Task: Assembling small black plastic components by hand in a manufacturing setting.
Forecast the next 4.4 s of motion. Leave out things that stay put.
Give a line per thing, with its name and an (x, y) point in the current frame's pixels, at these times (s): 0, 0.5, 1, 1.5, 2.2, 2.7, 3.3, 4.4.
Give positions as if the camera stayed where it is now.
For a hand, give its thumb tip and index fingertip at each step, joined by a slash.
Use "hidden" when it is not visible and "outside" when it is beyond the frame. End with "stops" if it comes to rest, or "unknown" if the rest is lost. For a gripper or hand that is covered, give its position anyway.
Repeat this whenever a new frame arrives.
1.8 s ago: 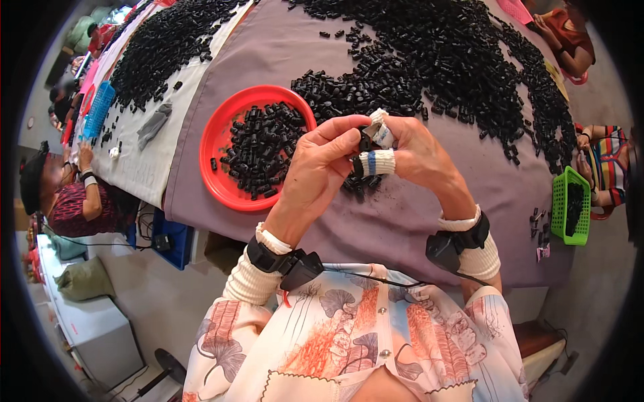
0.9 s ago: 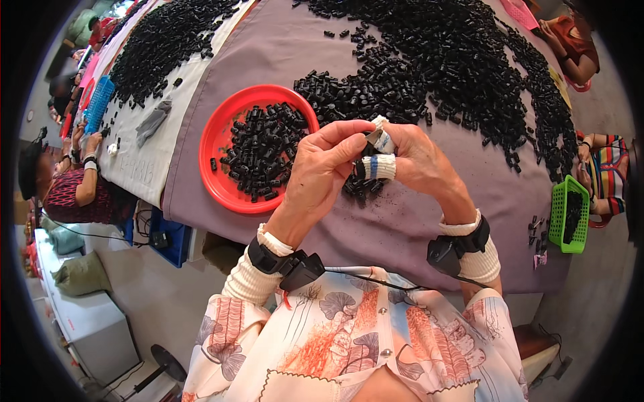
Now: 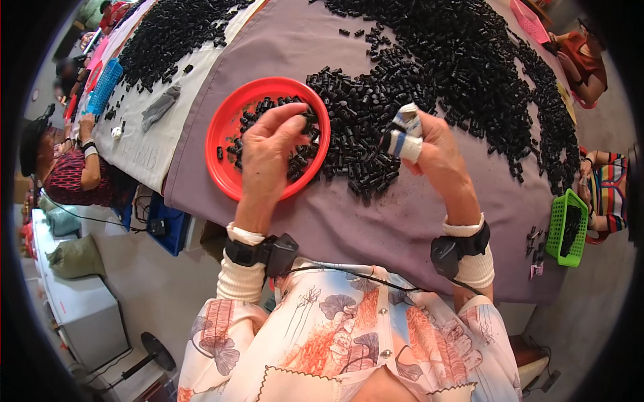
small metal trimming blade: (399, 126) (415, 125) (411, 128) (393, 120) (395, 118) (393, 122) (384, 125) (405, 116)
left hand: (300, 119)/(304, 107) (361, 132)/(358, 124) (373, 136)/(372, 130) (374, 132)/(374, 118) (356, 117)/(369, 102) (357, 120)/(374, 108) (361, 122)/(377, 112) (358, 113)/(370, 109)
right hand: (385, 139)/(395, 138) (408, 134)/(416, 140) (405, 137)/(412, 140) (384, 134)/(388, 124) (371, 139)/(381, 126) (372, 149)/(389, 139) (369, 155)/(382, 139) (381, 137)/(386, 127)

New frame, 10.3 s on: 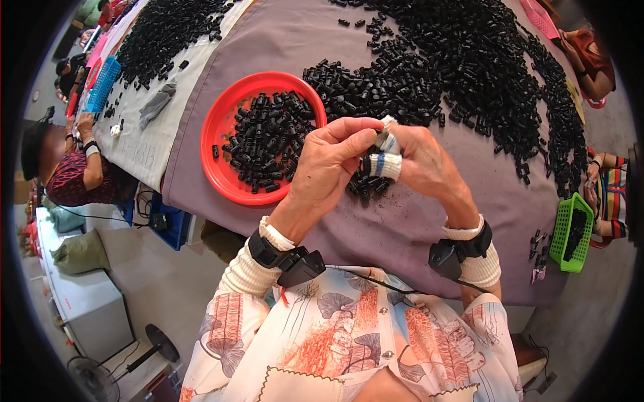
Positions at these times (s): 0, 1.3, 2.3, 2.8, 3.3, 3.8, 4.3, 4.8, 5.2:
small metal trimming blade: (381, 138) (379, 134) (381, 127) (375, 133) (396, 111) (405, 118) (408, 119) (412, 103) (420, 97)
small black plastic part: hidden hidden hidden hidden hidden hidden (376, 141) (384, 119) (383, 111)
left hand: (365, 131)/(377, 122) (362, 126)/(374, 120) (355, 123)/(370, 116) (357, 125)/(369, 118) (296, 122)/(298, 113) (362, 198)/(369, 176) (367, 139)/(372, 134) (369, 122)/(379, 105) (379, 122)/(382, 94)
right hand: (368, 162)/(382, 152) (364, 163)/(380, 150) (363, 158)/(378, 145) (359, 162)/(379, 147) (389, 131)/(391, 125) (405, 134)/(398, 130) (411, 140)/(400, 131) (394, 123)/(392, 110) (394, 115)/(395, 101)

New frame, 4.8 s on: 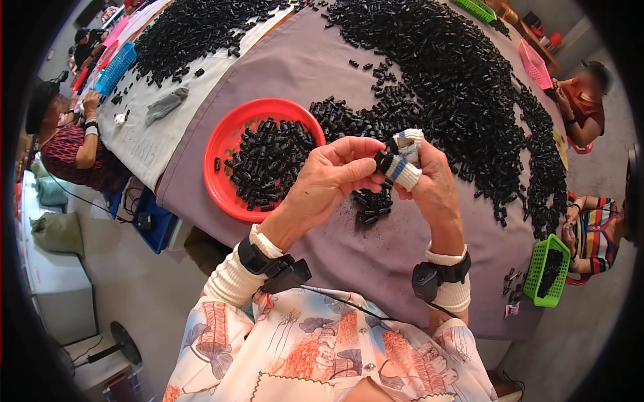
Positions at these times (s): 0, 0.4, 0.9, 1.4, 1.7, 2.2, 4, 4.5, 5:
small metal trimming blade: (406, 148) (413, 143) (411, 143) (401, 145) (394, 150) (398, 150) (397, 152) (397, 154) (391, 157)
small black plastic part: (380, 159) (381, 152) (383, 141) (369, 142) (371, 152) (374, 155) stops
left hand: (368, 160)/(377, 146) (377, 161)/(382, 138) (375, 142)/(378, 126) (353, 135)/(370, 123) (358, 142)/(374, 129) (363, 144)/(375, 130) (364, 155)/(380, 139) (362, 150)/(379, 140) (364, 148)/(378, 142)
right hand: (388, 163)/(388, 152) (389, 157)/(392, 144) (384, 158)/(389, 147) (372, 170)/(386, 156) (368, 177)/(386, 163) (370, 174)/(385, 164) (376, 169)/(379, 163) (380, 170)/(381, 166) (371, 182)/(381, 172)

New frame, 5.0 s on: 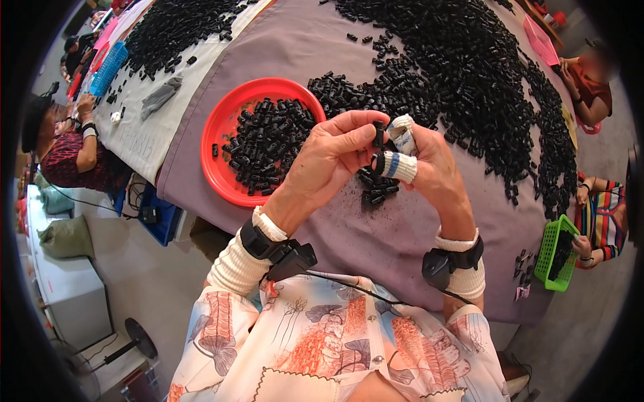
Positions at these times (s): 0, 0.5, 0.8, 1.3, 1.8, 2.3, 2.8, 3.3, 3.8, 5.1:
small black plastic part: (378, 135) (380, 143) (380, 146) (381, 137) (381, 143) (380, 149) (379, 137) (375, 143) (375, 145) (365, 141)
left hand: (366, 123)/(382, 116) (371, 127)/(386, 118) (371, 127)/(386, 122) (370, 123)/(386, 118) (371, 127)/(385, 122) (375, 130)/(386, 124) (367, 125)/(381, 119) (370, 128)/(381, 124) (366, 125)/(381, 122) (353, 138)/(370, 123)

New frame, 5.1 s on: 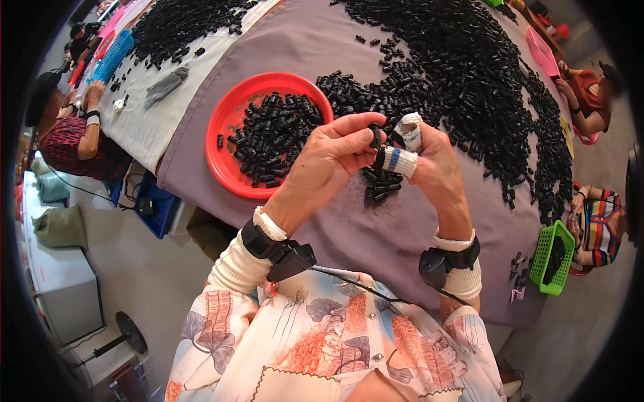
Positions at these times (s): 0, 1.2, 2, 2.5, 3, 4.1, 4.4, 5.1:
small metal trimming blade: (406, 130) (452, 138) (441, 147) (439, 152) (463, 151) (442, 140) (443, 150) (429, 143)
bunch of black plastic parts: (367, 100) (367, 100) (376, 118) (366, 167) (356, 161) (355, 165) (350, 168) (350, 168)
left hand: (365, 131)/(380, 119) (407, 205)/(423, 177) (396, 155)/(398, 123) (383, 184)/(389, 159) (428, 201)/(438, 176) (376, 208)/(387, 194) (384, 215)/(387, 209) (382, 176)/(387, 164)
right hand: (381, 154)/(395, 146) (441, 147)/(446, 155) (432, 155)/(436, 162) (431, 163)/(435, 168) (456, 158)/(457, 163) (434, 151)/(437, 159) (433, 160)/(438, 168) (418, 155)/(425, 159)

